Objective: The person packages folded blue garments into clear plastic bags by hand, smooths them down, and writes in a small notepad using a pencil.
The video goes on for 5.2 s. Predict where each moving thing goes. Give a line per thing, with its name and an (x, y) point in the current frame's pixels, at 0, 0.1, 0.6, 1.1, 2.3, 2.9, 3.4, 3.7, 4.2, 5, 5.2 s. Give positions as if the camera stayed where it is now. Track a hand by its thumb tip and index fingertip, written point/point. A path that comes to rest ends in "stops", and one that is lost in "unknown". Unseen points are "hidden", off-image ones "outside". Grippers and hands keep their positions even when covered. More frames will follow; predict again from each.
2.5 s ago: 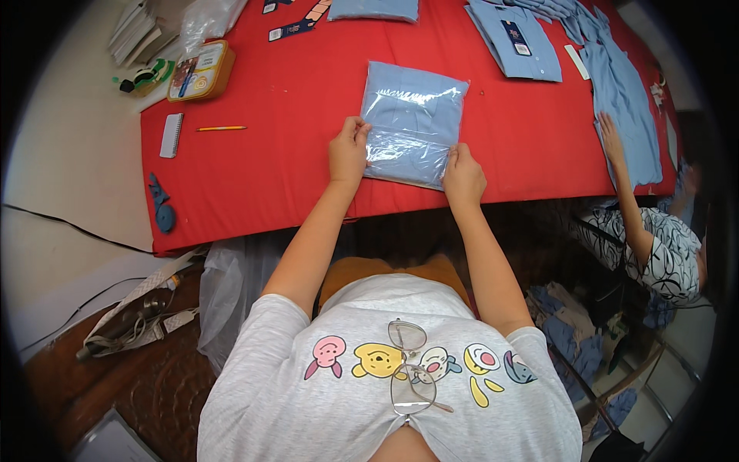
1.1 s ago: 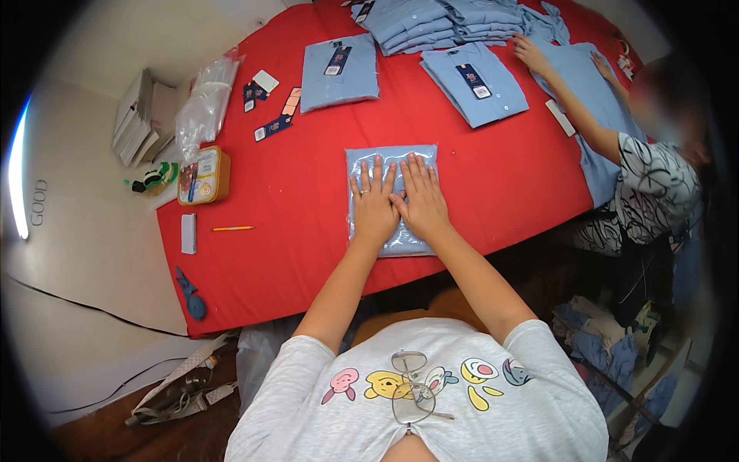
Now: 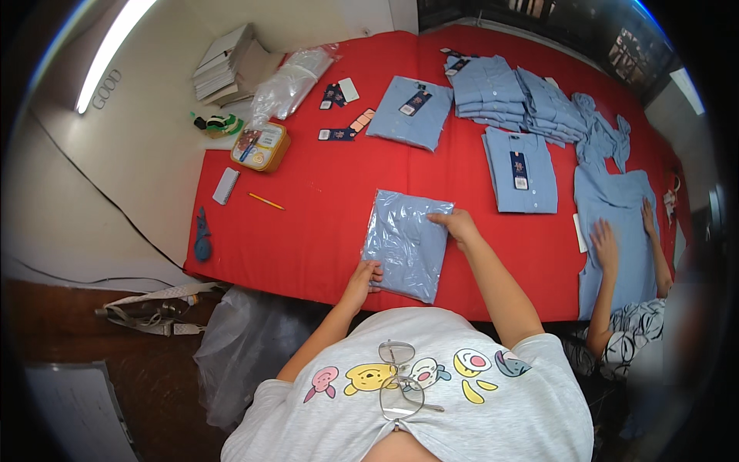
folded blue shirt in clear bag: (406, 245) (401, 236) (384, 240) (390, 242) (420, 87) stops
tied bundle of clear plastic bags: (291, 83) (291, 83) (291, 83) (291, 83) (291, 85) (295, 84) (297, 81) (309, 90) (320, 90) (310, 94) (308, 89)
left hand: (371, 256)/(379, 258) (354, 245)/(377, 250) (345, 260)/(356, 258) (363, 270)/(366, 256) (266, 111)/(260, 113) (276, 110)/(274, 111) (297, 114)/(298, 95) (313, 113)/(317, 87) (326, 107)/(328, 89) (296, 120)/(291, 112) (309, 136)/(310, 130)
right hand: (429, 213)/(435, 207) (411, 213)/(416, 201) (433, 275)/(427, 259) (412, 264)/(411, 252) (433, 235)/(430, 229) (309, 131)/(317, 126) (291, 103)/(299, 105) (292, 119)/(300, 125) (306, 107)/(312, 117) (345, 89)/(345, 91) (311, 117)/(308, 115)

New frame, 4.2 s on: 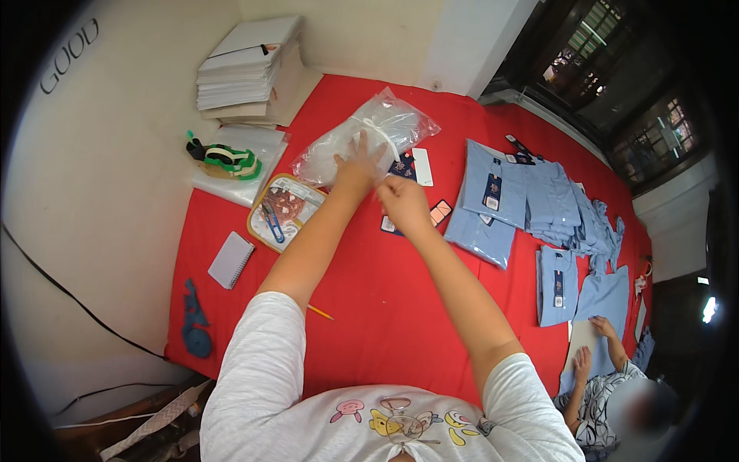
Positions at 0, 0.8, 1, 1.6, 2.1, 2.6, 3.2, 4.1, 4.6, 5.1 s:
tied bundle of clear plastic bags: (366, 141) (378, 157) (378, 152) (376, 144) (378, 143) (370, 136) (373, 142) stops
loose bunch of clear plastic bags: hidden hidden hidden (435, 155) (432, 161) (414, 192) (421, 218) (420, 229) (454, 314) (377, 320)
left hand: (377, 172)/(382, 146) (354, 192)/(345, 176) (366, 219)/(366, 209) (368, 190)/(363, 166) (387, 176)/(394, 138) (364, 162)/(367, 130) (386, 178)/(396, 170) (400, 293)/(397, 262) (427, 366)/(434, 333) (319, 328)/(328, 309)
right hand: (379, 184)/(382, 199) (430, 171)/(421, 169) (379, 198)/(374, 191) (397, 188)/(409, 164) (406, 170)/(403, 171) (396, 182)/(393, 183) (381, 245)/(380, 239) (453, 386)/(449, 385) (468, 339)/(488, 314) (454, 327)/(447, 325)

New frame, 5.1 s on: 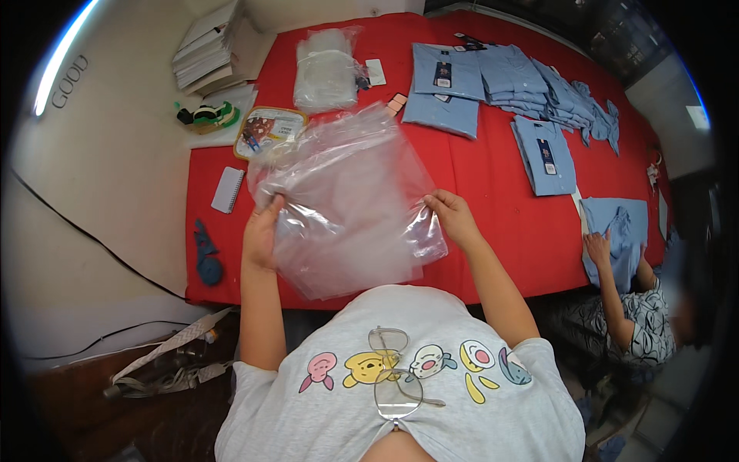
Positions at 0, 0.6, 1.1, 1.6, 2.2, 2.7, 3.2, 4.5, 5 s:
loose bunch of clear plastic bags: (341, 191) (376, 201) (358, 210) (357, 169) (343, 170) (343, 170) (353, 173) (351, 176) (359, 179)
single clear plastic bag: (375, 214) (454, 258) (474, 254) (481, 236) (457, 222) (393, 208) (415, 222) (493, 302) (505, 315)
left hand: (283, 198)/(292, 184) (360, 169)/(364, 168) (342, 186)/(345, 188) (328, 138)/(313, 117) (407, 222)/(400, 199) (357, 179)/(358, 172) (347, 176)/(348, 187) (373, 169)/(356, 144) (510, 193)/(504, 195)
right hand: (433, 200)/(427, 201) (502, 259)/(505, 274) (527, 260)/(530, 267) (511, 256)/(521, 253) (476, 216)/(480, 209) (436, 183)/(436, 188) (473, 207)/(475, 220) (517, 305)/(514, 302) (520, 332)/(520, 323)

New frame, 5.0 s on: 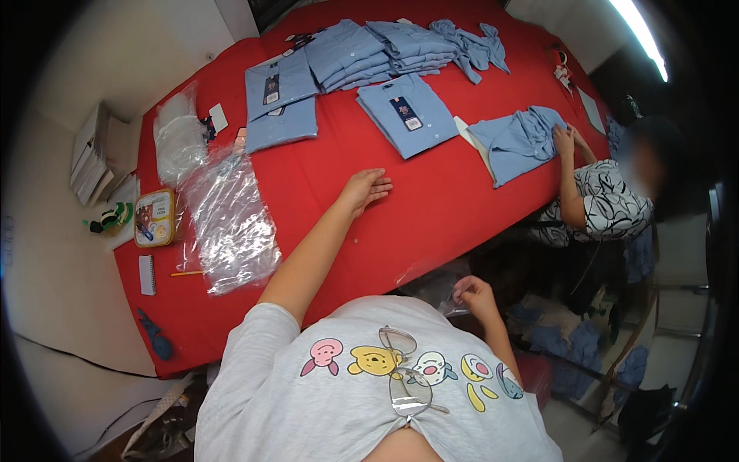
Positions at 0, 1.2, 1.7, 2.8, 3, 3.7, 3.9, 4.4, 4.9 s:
single clear plastic bag: (436, 286) (451, 287) (468, 295) (500, 271) (495, 260) (465, 304) (445, 314) (416, 301) (395, 314)
left hand: (379, 166)/(380, 170) (420, 303)/(395, 258) (432, 269)/(436, 270) (506, 305)/(516, 279) (483, 293)/(490, 283) (450, 307)/(456, 298) (430, 320)/(437, 313) (392, 311)/(391, 309) (346, 313)/(344, 311)
right hand: (462, 296)/(457, 288) (462, 269)/(448, 268) (513, 278)/(503, 279) (507, 263)/(497, 266) (504, 261)/(494, 267) (472, 302)/(473, 269) (470, 314)/(460, 307) (444, 282)/(439, 281) (418, 278)/(419, 273)

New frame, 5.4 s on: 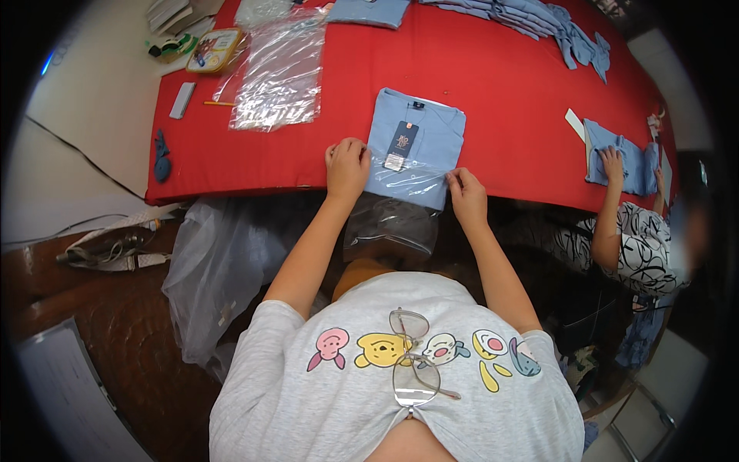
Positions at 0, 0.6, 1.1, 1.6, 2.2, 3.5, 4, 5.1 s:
folded blue shirt with tag: (413, 148) (415, 147) (418, 147) (419, 149) (409, 154) (396, 80) stops
single clear plastic bag: (397, 210) (407, 194) (421, 182) (420, 177) (407, 163) (393, 100) (396, 106) (400, 102)
left hand: (368, 151)/(365, 149) (421, 121)/(422, 97) (422, 122)/(422, 99) (383, 147)/(380, 141) (391, 92)/(385, 94) (381, 121)/(385, 89) (395, 95)/(397, 69) (404, 136)/(415, 109)
right hand: (448, 176)/(452, 178) (451, 163)/(456, 164) (454, 139)/(457, 140) (446, 142)/(449, 138) (457, 114)/(456, 111) (395, 119)/(404, 90) (416, 96)/(422, 77) (370, 169)/(380, 159)

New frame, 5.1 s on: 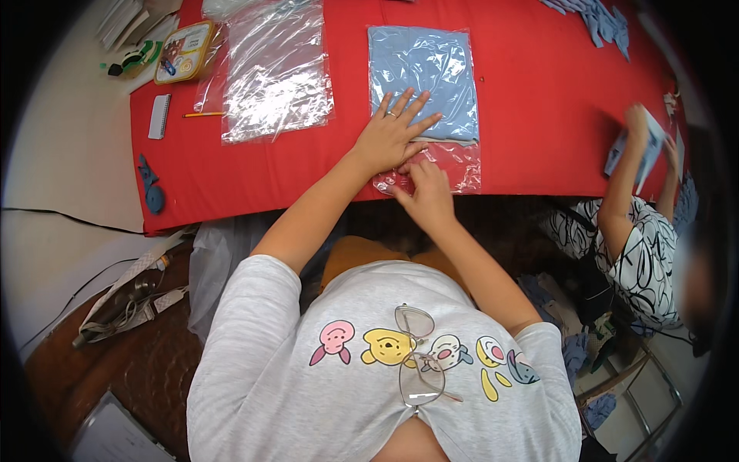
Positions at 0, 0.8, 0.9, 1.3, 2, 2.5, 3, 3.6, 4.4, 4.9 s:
folded blue shirt with tag: (423, 84) (429, 92) (429, 92) (429, 91) (432, 95) (434, 100) (426, 107) (426, 101) stops
single clear plastic bag: (425, 106) (430, 117) (429, 117) (429, 116) (432, 124) (431, 127) (425, 108) (425, 103) stops
left hand: (428, 145)/(442, 115) (433, 151)/(448, 121) (433, 151)/(447, 121) (435, 151)/(448, 121) (434, 158)/(450, 124) (377, 215)/(399, 184) (386, 131)/(390, 128) (382, 105)/(388, 112) (376, 109)/(369, 99) (418, 94)/(417, 67)
right hand: (395, 186)/(405, 175) (391, 200)/(391, 189) (387, 197)/(386, 186) (386, 200)/(387, 194) (411, 222)/(410, 188) (481, 204)/(469, 181) (473, 145)/(467, 143) (473, 117)/(468, 115) (458, 118)/(460, 102) (437, 96)/(437, 111)

